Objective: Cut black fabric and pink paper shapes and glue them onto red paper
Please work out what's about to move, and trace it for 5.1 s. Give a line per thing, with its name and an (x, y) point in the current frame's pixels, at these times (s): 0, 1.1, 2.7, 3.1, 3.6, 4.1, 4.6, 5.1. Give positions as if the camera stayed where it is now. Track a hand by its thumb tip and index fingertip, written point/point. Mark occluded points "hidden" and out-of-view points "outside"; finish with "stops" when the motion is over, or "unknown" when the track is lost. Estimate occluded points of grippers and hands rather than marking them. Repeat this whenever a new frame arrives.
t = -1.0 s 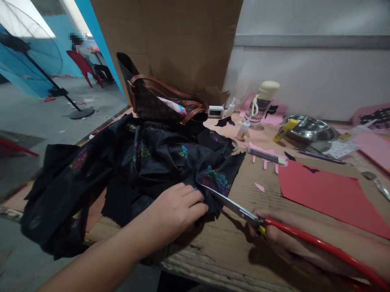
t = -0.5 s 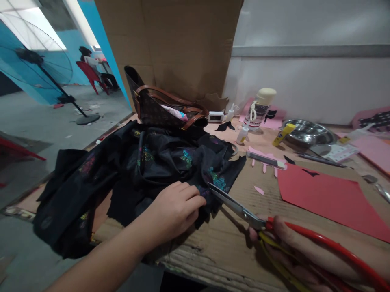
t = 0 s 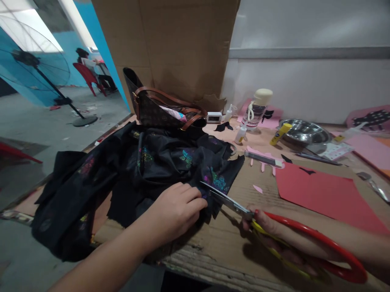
red and yellow handled scissors: (256, 220) (253, 218) (249, 217) (244, 208) (251, 205) (258, 194) (253, 201) (253, 205)
large black patterned fabric: (142, 176) (141, 176) (141, 176) (140, 177) (132, 183) (138, 180) (145, 165) (152, 161)
left hand: (197, 206)/(204, 209) (198, 209)/(205, 213) (199, 214)/(208, 218) (197, 211)/(206, 216) (193, 169)/(186, 155) (217, 140)/(209, 146) (221, 159)/(214, 161) (212, 155)/(209, 161)
right hand: (244, 211)/(245, 233) (240, 208)/(242, 230) (241, 203)/(235, 231) (233, 197)/(231, 216) (247, 196)/(233, 212) (253, 185)/(246, 210) (249, 189)/(233, 209) (263, 197)/(234, 215)

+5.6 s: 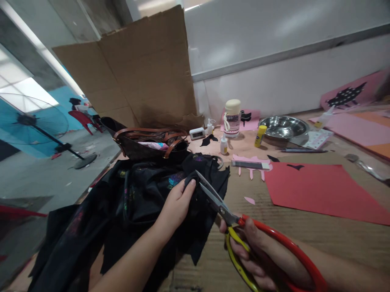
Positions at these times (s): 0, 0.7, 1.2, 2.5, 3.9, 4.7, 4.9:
red and yellow handled scissors: (239, 226) (238, 223) (240, 221) (195, 192) (187, 192) stops
large black patterned fabric: (125, 208) (124, 209) (124, 208) (148, 194) stops
small black fabric piece with teal print: hidden hidden hidden (137, 164) (284, 211) (291, 247) (289, 246)
left hand: (197, 180)/(199, 186) (198, 182)/(199, 190) (199, 184)/(200, 195) (142, 161)/(129, 155) (249, 187)/(241, 192) (251, 229)/(240, 235) (250, 230)/(243, 232)
right hand: (238, 214)/(221, 231) (237, 208)/(222, 229) (235, 211)/(227, 230) (199, 216)/(189, 193) (288, 189)/(284, 196) (285, 213)/(298, 219) (287, 190)/(294, 197)

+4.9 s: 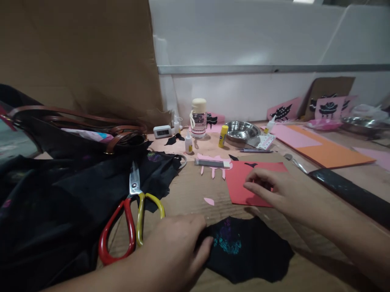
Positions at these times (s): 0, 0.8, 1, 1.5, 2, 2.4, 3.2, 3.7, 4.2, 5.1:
white glue bottle with yellow label: (189, 144) (194, 131) (217, 162) (236, 185) (240, 199) (234, 201) (235, 203) (239, 211) (238, 219) (227, 194)
small pink paper petal: (209, 201) (209, 201) (209, 201) (209, 201) (209, 201) (212, 203) (220, 203) (223, 210) (219, 218) (213, 214)
left hand: (207, 238)/(200, 241) (207, 233)/(209, 222) (214, 233)/(214, 202) (224, 252)/(219, 211) (210, 234)/(210, 214) (213, 242)/(216, 213) (210, 237)/(223, 210) (206, 232)/(226, 214) (214, 222)/(218, 219) (208, 210)/(202, 212)
right hand: (243, 184)/(249, 192) (188, 133)/(189, 132) (212, 161)/(209, 161) (234, 184)/(229, 185) (235, 208)/(230, 204) (229, 207)/(228, 208) (232, 212)/(227, 207) (234, 226)/(226, 214) (234, 240)/(221, 223) (232, 201)/(217, 188)

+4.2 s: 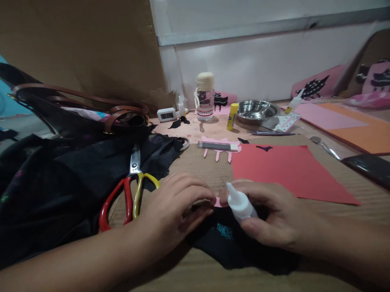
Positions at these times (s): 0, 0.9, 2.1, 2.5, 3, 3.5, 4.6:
white glue bottle with yellow label: (241, 205) (230, 178) (225, 166) (227, 169) (222, 168) (227, 167) (225, 171)
left hand: (212, 206)/(216, 203) (208, 193)/(202, 195) (211, 227)/(214, 210) (210, 226)/(207, 206) (208, 223)/(206, 208) (210, 225)/(209, 205) (209, 222)/(210, 205)
right hand: (232, 227)/(220, 207) (234, 184)/(218, 170) (220, 142)/(218, 165) (212, 154)/(221, 171) (210, 156)/(215, 169) (206, 166)/(221, 162) (207, 165)/(220, 177)

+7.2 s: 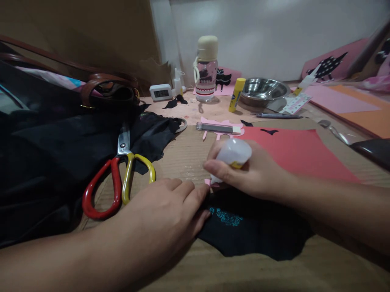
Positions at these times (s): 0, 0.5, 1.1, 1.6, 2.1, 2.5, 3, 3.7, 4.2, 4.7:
white glue bottle with yellow label: (232, 157) (239, 146) (233, 140) (236, 150) (232, 156) (231, 155) (230, 155) (228, 153) (234, 138) (242, 142)
right hand: (194, 170)/(224, 177) (218, 128)/(225, 152) (212, 136)/(227, 137) (211, 146)/(227, 161) (202, 158)/(225, 168) (205, 154)/(224, 168) (205, 153)/(224, 167) (204, 147)/(218, 162) (208, 142)/(211, 138) (210, 141)/(227, 142)

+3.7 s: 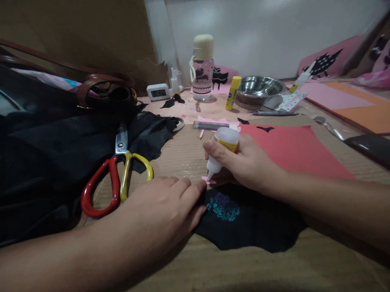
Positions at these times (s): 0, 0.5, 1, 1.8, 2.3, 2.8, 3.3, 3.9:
white glue bottle with yellow label: (222, 150) (228, 135) (236, 139) (230, 143) (227, 150) (225, 148) stops
right hand: (198, 144)/(214, 159) (203, 139)/(206, 135) (204, 138)/(222, 139) (201, 143)/(224, 146) (196, 151)/(219, 164) (197, 149)/(218, 161) stops

